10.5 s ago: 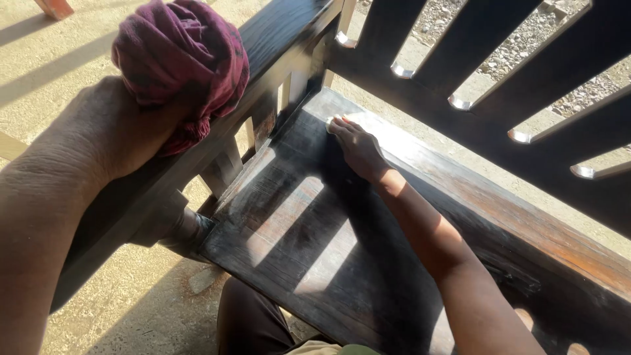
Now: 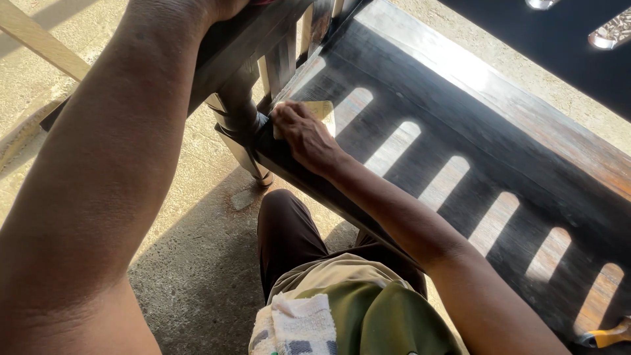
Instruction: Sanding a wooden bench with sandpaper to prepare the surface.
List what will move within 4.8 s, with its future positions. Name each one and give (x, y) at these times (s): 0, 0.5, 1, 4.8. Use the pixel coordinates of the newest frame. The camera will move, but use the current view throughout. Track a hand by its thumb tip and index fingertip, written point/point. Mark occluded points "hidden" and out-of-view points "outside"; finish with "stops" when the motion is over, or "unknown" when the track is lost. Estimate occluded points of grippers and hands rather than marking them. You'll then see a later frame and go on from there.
yellow sandpaper sheet: (310, 116) (321, 102) (326, 99) (332, 71)
right hand: (284, 134)/(275, 112) (291, 130)/(279, 113) (289, 121)/(284, 108) (327, 77)/(317, 79)

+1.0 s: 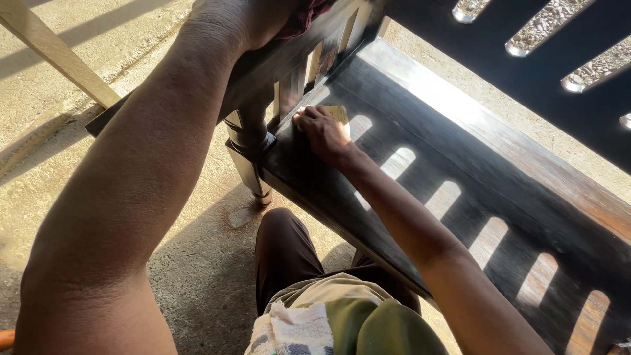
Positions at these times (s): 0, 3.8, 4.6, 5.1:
yellow sandpaper sheet: (329, 118) (337, 93) (344, 104) (349, 152)
left hand: (286, 7)/outside (278, 7)/(259, 13) outside (265, 3)/outside
right hand: (294, 136)/(290, 125) (332, 97)/(323, 99) (323, 109)/(323, 99) (344, 175)/(332, 165)

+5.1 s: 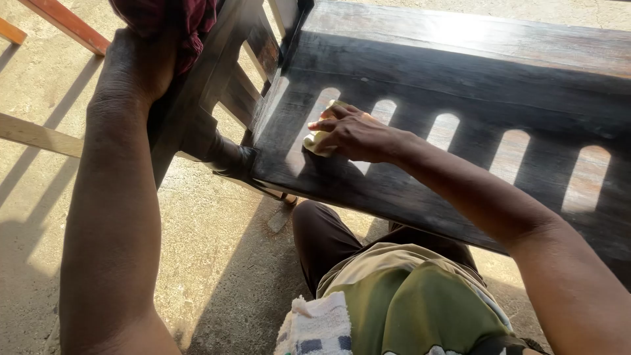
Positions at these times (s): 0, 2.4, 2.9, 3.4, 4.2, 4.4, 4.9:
yellow sandpaper sheet: (323, 133) (294, 145) (459, 191) (519, 195) (404, 149) (346, 122) (419, 150)
left hand: (174, 42)/(174, 15) (80, 253)/(74, 216) unknown
right hand: (328, 157)/(313, 152) (292, 161)/(278, 147) (442, 213)/(435, 197) (542, 200)/(524, 188) outside outside outside

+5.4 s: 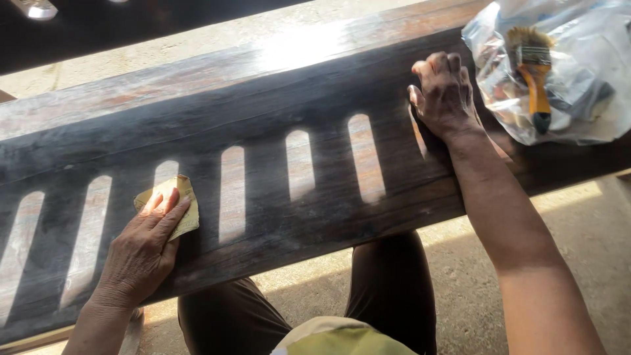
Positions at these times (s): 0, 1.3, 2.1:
yellow sandpaper sheet: (169, 206) (352, 143) (386, 156)
left hand: (182, 234)/(186, 197) (355, 169)/(363, 151) (386, 182)/(401, 164)

